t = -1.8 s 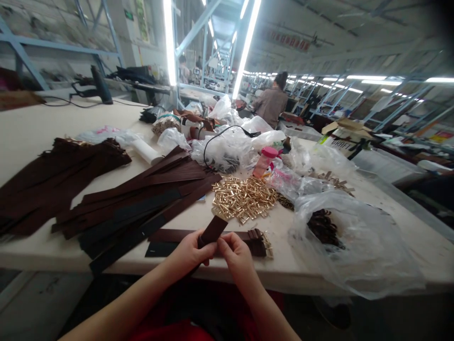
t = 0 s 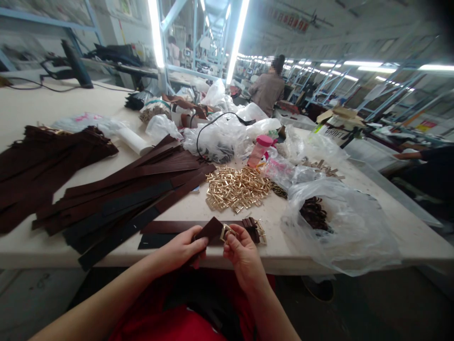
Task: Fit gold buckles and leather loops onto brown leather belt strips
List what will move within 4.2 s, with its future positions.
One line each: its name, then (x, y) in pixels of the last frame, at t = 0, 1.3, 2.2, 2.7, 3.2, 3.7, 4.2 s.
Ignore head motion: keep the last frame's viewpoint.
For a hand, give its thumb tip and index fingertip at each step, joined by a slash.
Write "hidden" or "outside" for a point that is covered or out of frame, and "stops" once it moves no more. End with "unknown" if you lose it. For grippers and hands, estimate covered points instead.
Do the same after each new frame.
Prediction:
brown leather belt strip: (206, 236) (215, 247) (210, 254) (213, 255) (214, 246) (217, 235) (219, 239)
gold buckle: (227, 233) (212, 241) (209, 255) (207, 253) (208, 244) (214, 239) (216, 244)
left hand: (212, 240)/(211, 241) (220, 253)/(215, 259) (215, 258)/(211, 265) (214, 261)/(213, 270) (218, 251)/(212, 252) (221, 237)/(217, 241) (226, 244)/(220, 247)
right hand: (230, 236)/(233, 229) (220, 245)/(218, 244) (227, 241)/(222, 247) (218, 256)/(221, 257) (218, 252)/(218, 251) (327, 201)/(321, 201) (319, 207)/(317, 210)

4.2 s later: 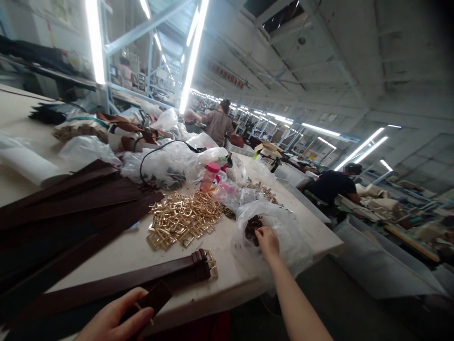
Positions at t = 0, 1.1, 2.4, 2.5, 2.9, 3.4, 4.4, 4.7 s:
brown leather belt strip: (150, 301) (133, 321) outside outside outside outside outside outside
gold buckle: (144, 313) (143, 317) outside outside (154, 340) (151, 329) (168, 320) (170, 327)
brown leather loop: (257, 230) (155, 299) hidden hidden outside (137, 340) outside outside
left hand: (156, 309)/(153, 313) (148, 326)/(147, 327) outside/(134, 319) outside/(132, 335) outside outside outside outside
right hand: (256, 230)/(256, 232) (141, 309)/(148, 300) outside outside outside outside/(134, 322) (150, 324)/(149, 323) (146, 331)/(147, 327)

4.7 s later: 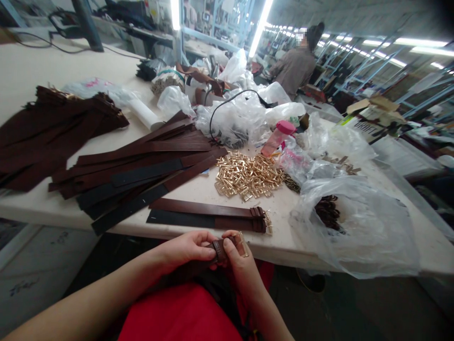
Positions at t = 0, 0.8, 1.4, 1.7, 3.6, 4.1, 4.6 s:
brown leather belt strip: (195, 267) (209, 258) (224, 217) (225, 213) (54, 123) hidden hidden
brown belt with gold buckle: (209, 209) (209, 209) (209, 209) (209, 209) (70, 115) hidden hidden
brown leather strip with black end: (206, 222) (206, 222) (206, 222) (206, 222) (206, 222) (182, 206) (186, 208)
gold buckle: (242, 246) (235, 262) (271, 216) (274, 218) (129, 91) hidden hidden
gold buckle: (269, 227) (269, 227) hidden hidden hidden hidden (262, 219)
brown leather loop: (222, 250) (219, 256) (260, 219) (262, 216) (120, 97) hidden hidden
left hand: (218, 257)/(221, 252) (222, 271)/(220, 280) (216, 208)/(220, 209) (220, 222)/(224, 200) (61, 116)/(84, 121) unknown
right hand: (226, 240)/(224, 238) (224, 255)/(214, 253) (267, 210)/(265, 209) (270, 212)/(269, 208) unknown

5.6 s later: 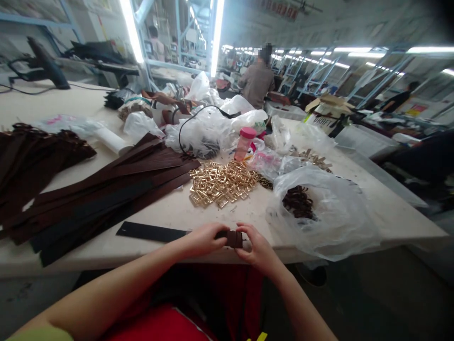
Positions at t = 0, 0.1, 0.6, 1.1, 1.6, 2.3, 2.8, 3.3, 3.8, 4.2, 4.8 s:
brown leather strip with black end: (177, 235) (171, 239) (143, 249) (101, 258) (88, 264) (152, 254) (163, 236) (175, 225) (172, 235) (172, 230) (173, 226)
gold buckle: (245, 240) (246, 240) (235, 240) (215, 241) (208, 245) (203, 243) (202, 225) (207, 218) (205, 225) (200, 224) (204, 221)
brown leather loop: (239, 240) (239, 240) (229, 239) (211, 241) (204, 244) (211, 225) (224, 207) hidden hidden hidden hidden
brown leather loop: (233, 239) (233, 239) (223, 238) (205, 240) (198, 244) hidden hidden hidden hidden hidden hidden
left hand: (227, 243)/(233, 235) (224, 240)/(232, 239) (217, 236)/(211, 242) (203, 248)/(212, 229) (196, 256)/(205, 241) (197, 256)/(203, 240) (194, 240)/(197, 231) (198, 235)/(202, 222) (199, 239)/(204, 222) (199, 234)/(202, 219) (201, 233)/(204, 223)
right hand: (241, 249)/(237, 232) (241, 249)/(236, 232) (230, 250)/(225, 233) (216, 251)/(208, 235) (205, 256)/(207, 238) (207, 237)/(212, 227) (222, 206)/(223, 205) (211, 224)/(212, 218) (217, 217)/(216, 215) (212, 215)/(211, 215) (214, 213)/(212, 216)

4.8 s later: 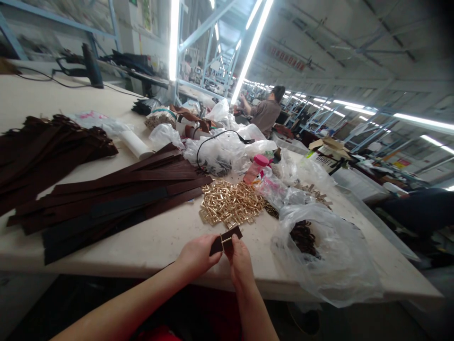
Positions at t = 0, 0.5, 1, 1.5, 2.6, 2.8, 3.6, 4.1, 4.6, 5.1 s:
brown leather strip with black end: (216, 245) (216, 236) (218, 242) (197, 243) (197, 260) (203, 261) (202, 264) (206, 251) (202, 276) (204, 266)
gold buckle: (225, 242) (220, 236) (228, 235) (238, 234) stops
brown leather loop: hidden hidden hidden hidden hidden (206, 258) (212, 250) (211, 246) (211, 254) (213, 249)
left hand: (218, 253)/(220, 243) (219, 243)/(216, 237) (217, 251)/(217, 242) (207, 253)/(209, 244) (198, 270)/(198, 255) (201, 271)/(200, 260) (209, 249)/(208, 272) (205, 253)/(200, 262) (209, 257)/(208, 272) (206, 261)/(201, 272)
right hand: (234, 234)/(229, 237) (223, 241)/(226, 241) (229, 242)/(229, 245) (234, 236)/(237, 231) (205, 254)/(204, 246) (213, 251)/(207, 247) (222, 248)/(215, 251) (211, 249)/(213, 254) (214, 257)/(214, 264) (218, 252)/(218, 257)

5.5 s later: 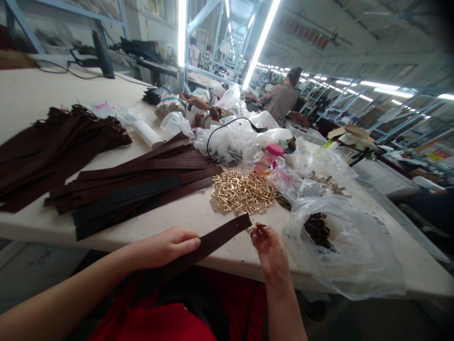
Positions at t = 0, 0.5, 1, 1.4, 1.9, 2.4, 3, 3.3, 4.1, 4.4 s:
brown leather strip with black end: (199, 250) (199, 240) (182, 237) (179, 235) (179, 241) (229, 240) (226, 240) (223, 244) (221, 235) (219, 239)
brown leather loop: (258, 230) (225, 249) (238, 253) (235, 250) (251, 241) (249, 237) (244, 235) (229, 243) hidden hidden
left hand: (202, 243)/(193, 260) (187, 249)/(197, 244) (143, 231)/(156, 215) (220, 240)/(222, 229) (231, 235)/(229, 238) (228, 241)/(225, 247) (228, 244)/(224, 247) (230, 250)/(231, 240) (230, 238)/(225, 243) (227, 246)/(224, 249)
right hand: (265, 227)/(263, 228) (228, 235)/(225, 244) (237, 241)/(237, 249) (240, 235)/(233, 247) (256, 232)/(253, 227) (257, 233)/(249, 227) (247, 236)/(242, 230) (233, 242)/(227, 238) (247, 231)/(247, 230) (228, 241)/(228, 243)

